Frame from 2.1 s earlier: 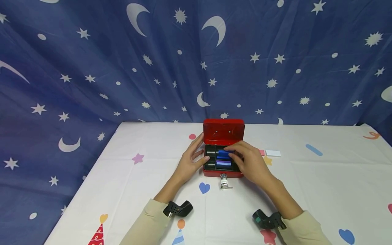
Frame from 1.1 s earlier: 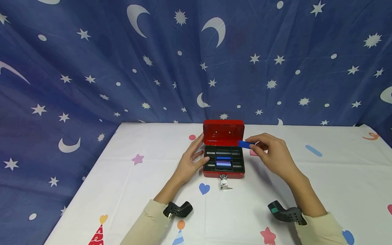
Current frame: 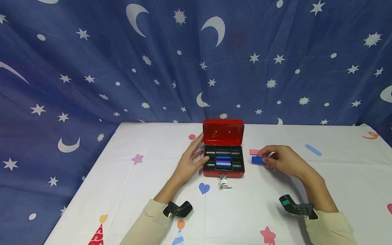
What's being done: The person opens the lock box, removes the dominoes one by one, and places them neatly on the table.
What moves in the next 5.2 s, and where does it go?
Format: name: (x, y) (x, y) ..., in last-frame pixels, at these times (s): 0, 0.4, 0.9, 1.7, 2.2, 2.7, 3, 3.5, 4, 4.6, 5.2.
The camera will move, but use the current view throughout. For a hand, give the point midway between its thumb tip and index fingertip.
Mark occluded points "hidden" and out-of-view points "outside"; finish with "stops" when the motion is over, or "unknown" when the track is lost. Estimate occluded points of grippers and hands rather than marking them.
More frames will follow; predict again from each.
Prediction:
right hand: (260, 159) (260, 161) (261, 161) (261, 162) (261, 162) (261, 161) (261, 158) (257, 150) (248, 147) (237, 150) (228, 156)

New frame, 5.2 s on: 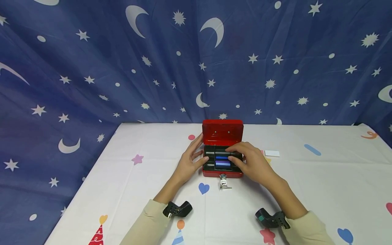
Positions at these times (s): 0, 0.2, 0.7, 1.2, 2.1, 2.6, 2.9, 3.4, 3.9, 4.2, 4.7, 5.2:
dark blue domino: (222, 158) (222, 158) (222, 158) (222, 158) (223, 158) (230, 152) (239, 149) (248, 148) (260, 147) (265, 149) (274, 154) (276, 157)
right hand: (227, 156) (225, 157) (224, 158) (223, 160) (224, 158) (231, 153) (242, 150) (251, 148) (263, 147) (268, 149) (277, 153) (279, 157)

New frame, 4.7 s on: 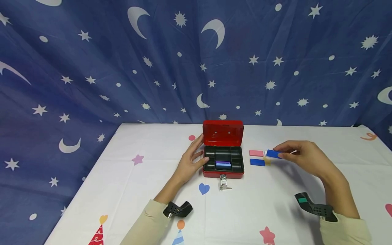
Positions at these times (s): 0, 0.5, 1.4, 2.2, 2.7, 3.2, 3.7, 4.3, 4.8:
dark blue domino: (274, 154) (276, 158) (277, 163) (274, 163) stops
right hand: (277, 154) (279, 158) (279, 163) stops

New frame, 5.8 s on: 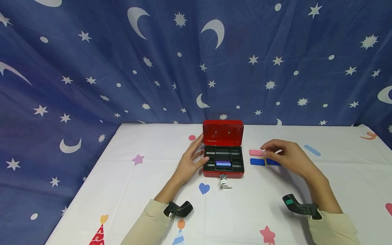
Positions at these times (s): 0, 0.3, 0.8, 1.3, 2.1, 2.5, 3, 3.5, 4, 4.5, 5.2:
light blue domino: (223, 163) (223, 163) (223, 163) (223, 163) (223, 163) (222, 163) (222, 163) (222, 163) (224, 159) (229, 158) (228, 156)
right hand: (261, 152) (255, 153) (243, 156) (231, 162) (225, 167) (225, 166) (225, 166) (225, 165) (228, 161) (232, 159) (231, 157)

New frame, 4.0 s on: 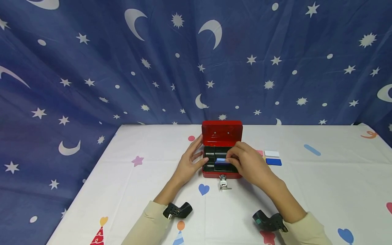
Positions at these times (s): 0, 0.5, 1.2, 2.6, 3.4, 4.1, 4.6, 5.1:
light blue domino: (223, 160) (228, 158) (227, 157) (261, 172) stops
right hand: (227, 161) (231, 160) (230, 158) (264, 172) stops

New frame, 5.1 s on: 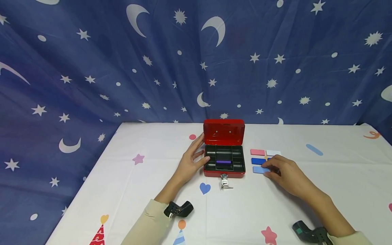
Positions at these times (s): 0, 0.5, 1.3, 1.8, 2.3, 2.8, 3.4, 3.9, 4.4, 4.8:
right hand: (263, 171) (263, 171) (261, 169) (253, 166) (234, 160) (228, 164) stops

